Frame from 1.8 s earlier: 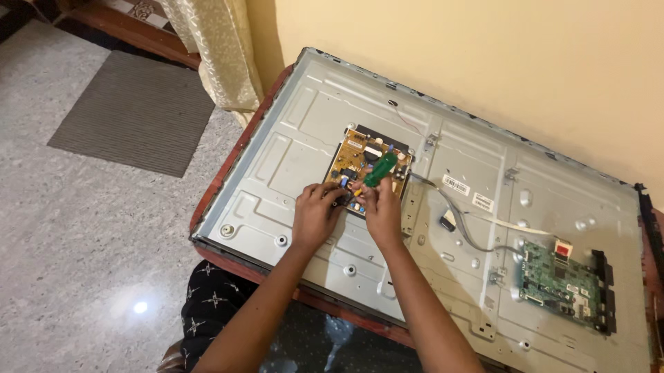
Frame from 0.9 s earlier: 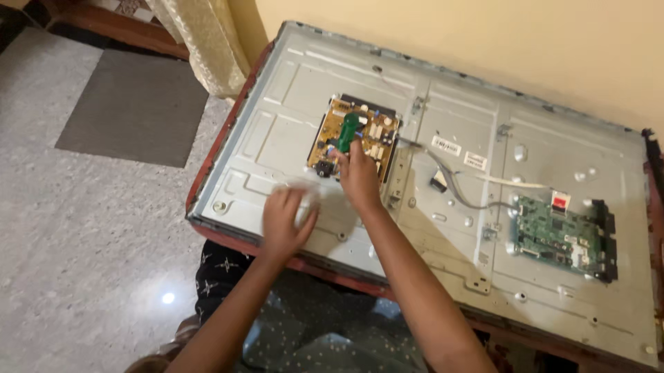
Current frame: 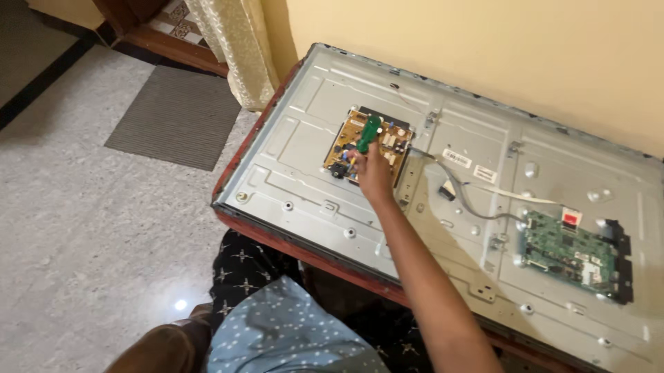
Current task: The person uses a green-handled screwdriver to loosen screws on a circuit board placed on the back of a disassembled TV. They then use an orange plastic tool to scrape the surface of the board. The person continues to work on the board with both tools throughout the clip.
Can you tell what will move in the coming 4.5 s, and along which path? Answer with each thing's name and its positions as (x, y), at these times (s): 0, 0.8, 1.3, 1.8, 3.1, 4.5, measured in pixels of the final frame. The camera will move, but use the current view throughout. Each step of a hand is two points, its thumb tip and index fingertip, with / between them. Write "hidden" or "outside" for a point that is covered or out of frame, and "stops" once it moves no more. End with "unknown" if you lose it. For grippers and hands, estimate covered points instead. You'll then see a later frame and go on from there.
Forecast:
left hand: (220, 289)/(220, 284) (229, 314)/(235, 291) (361, 137)/(374, 111) (361, 134)/(372, 112) (358, 136)/(362, 115) (371, 140)/(359, 131)

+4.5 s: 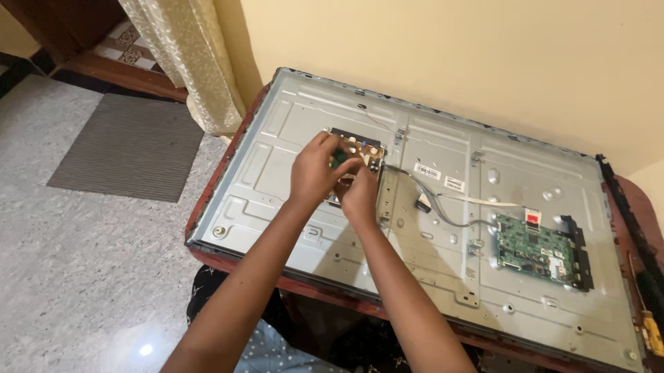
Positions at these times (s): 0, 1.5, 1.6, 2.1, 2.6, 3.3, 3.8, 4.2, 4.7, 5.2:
green-handled screwdriver: (339, 161) (339, 158) (342, 161) (345, 158) (337, 164) (290, 145) (290, 151) (313, 157) stops
left hand: (351, 165)/(338, 156) (344, 161)/(346, 144) (346, 158)/(357, 136) (346, 164)/(352, 141) (328, 164)/(335, 143) (278, 143)/(272, 125) (283, 150)/(279, 131) (299, 158)/(300, 140) stops
right hand: (337, 176)/(338, 168) (338, 171)/(342, 161) (340, 169)/(340, 155) (339, 174)/(343, 154) (345, 181)/(346, 164) (327, 198)/(330, 193) (330, 182)/(331, 181) (315, 175)/(319, 173) (312, 172)/(314, 165) (311, 171)/(313, 162)

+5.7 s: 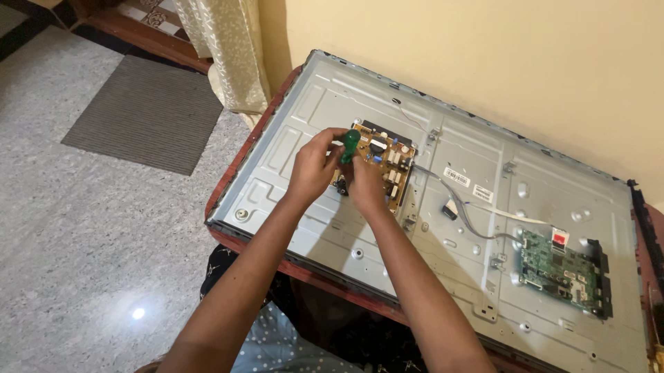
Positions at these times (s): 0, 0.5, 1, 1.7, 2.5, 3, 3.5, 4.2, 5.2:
green-handled screwdriver: (350, 147) (351, 145) (347, 142) (353, 145) (357, 146) (357, 143) (356, 146) (325, 143) (321, 191)
left hand: (340, 148)/(344, 132) (348, 151)/(356, 121) (354, 147)/(355, 117) (363, 139)/(373, 121) (365, 138)/(372, 121) (364, 145)/(367, 130) (363, 152)/(353, 134) (335, 131)/(333, 114) (325, 152)/(329, 154)
right hand: (344, 163)/(345, 156) (347, 163)/(349, 158) (344, 163)/(344, 152) (350, 151)/(350, 141) (352, 152)/(360, 135) (351, 156)/(360, 135) (350, 159)/(363, 138) (343, 175)/(356, 150) (344, 177)/(347, 165)

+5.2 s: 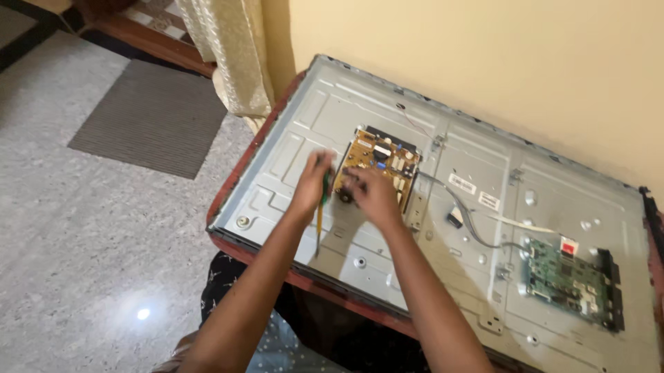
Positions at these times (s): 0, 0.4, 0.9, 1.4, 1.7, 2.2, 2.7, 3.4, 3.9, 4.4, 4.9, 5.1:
green-handled screwdriver: (324, 197) (352, 147) (353, 147) (352, 148) (352, 149) (338, 147) (284, 150) (273, 165) (324, 174) (381, 153) stops
left hand: (329, 158)/(333, 160) (359, 152)/(364, 137) (357, 152)/(362, 140) (359, 149)/(362, 138) (358, 152)/(361, 140) (347, 140)/(348, 127) (281, 133)/(280, 120) (267, 146)/(258, 134) (330, 163)/(328, 149) (388, 162)/(401, 135) (385, 163)/(396, 140) (384, 163)/(394, 140)
right hand: (347, 183)/(350, 171) (350, 173)/(351, 161) (349, 175)/(347, 167) (348, 176)/(346, 167) (348, 176)/(346, 169) (339, 189)/(346, 172) (332, 203)/(322, 193) (387, 248)/(383, 239) (359, 200)/(360, 191) (367, 187)/(366, 182) (364, 191)/(364, 188) (364, 192)/(363, 188)

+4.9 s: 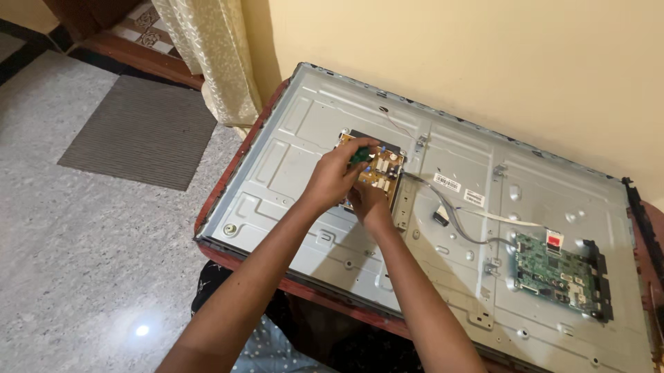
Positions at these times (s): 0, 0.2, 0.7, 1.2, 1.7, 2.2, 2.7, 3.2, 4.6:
green-handled screwdriver: (359, 159) (359, 157) (358, 157) (359, 158) (364, 175) (360, 167) (352, 164) (297, 159) (293, 202)
left hand: (365, 165)/(374, 142) (364, 165)/(373, 142) (365, 165)/(372, 141) (369, 166)/(371, 143) (354, 165)/(371, 144) (367, 167)/(367, 144) (361, 169)/(361, 147) (293, 144)/(284, 133) (336, 201)/(339, 184)
right hand: (350, 194)/(350, 191) (350, 194)/(349, 191) (350, 194)/(349, 191) (347, 194)/(345, 187) (354, 188)/(355, 179) (354, 172)/(351, 175) (353, 185)/(348, 171) (345, 201)/(347, 194) (348, 213)/(345, 204)

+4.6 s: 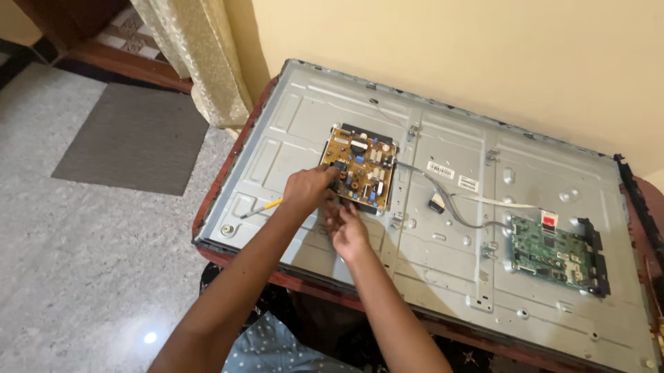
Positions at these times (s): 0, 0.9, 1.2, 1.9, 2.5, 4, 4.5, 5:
green-handled screwdriver: (286, 200) (292, 201) (297, 201) (332, 229) (322, 209) (422, 122) (416, 118) (418, 118)
left hand: (330, 197)/(332, 179) (331, 190)/(331, 191) (335, 189)/(336, 190) (369, 206)/(369, 206) (330, 159)/(336, 159) (366, 203)/(371, 173) (364, 200)/(371, 173) (430, 109)/(438, 94)
right hand: (343, 208)/(340, 198) (341, 198)/(343, 208) (337, 200)/(340, 209) (369, 215)/(376, 201) (376, 246)/(378, 236) (412, 132)/(413, 128) (409, 132)/(413, 127) (403, 140)/(410, 125)

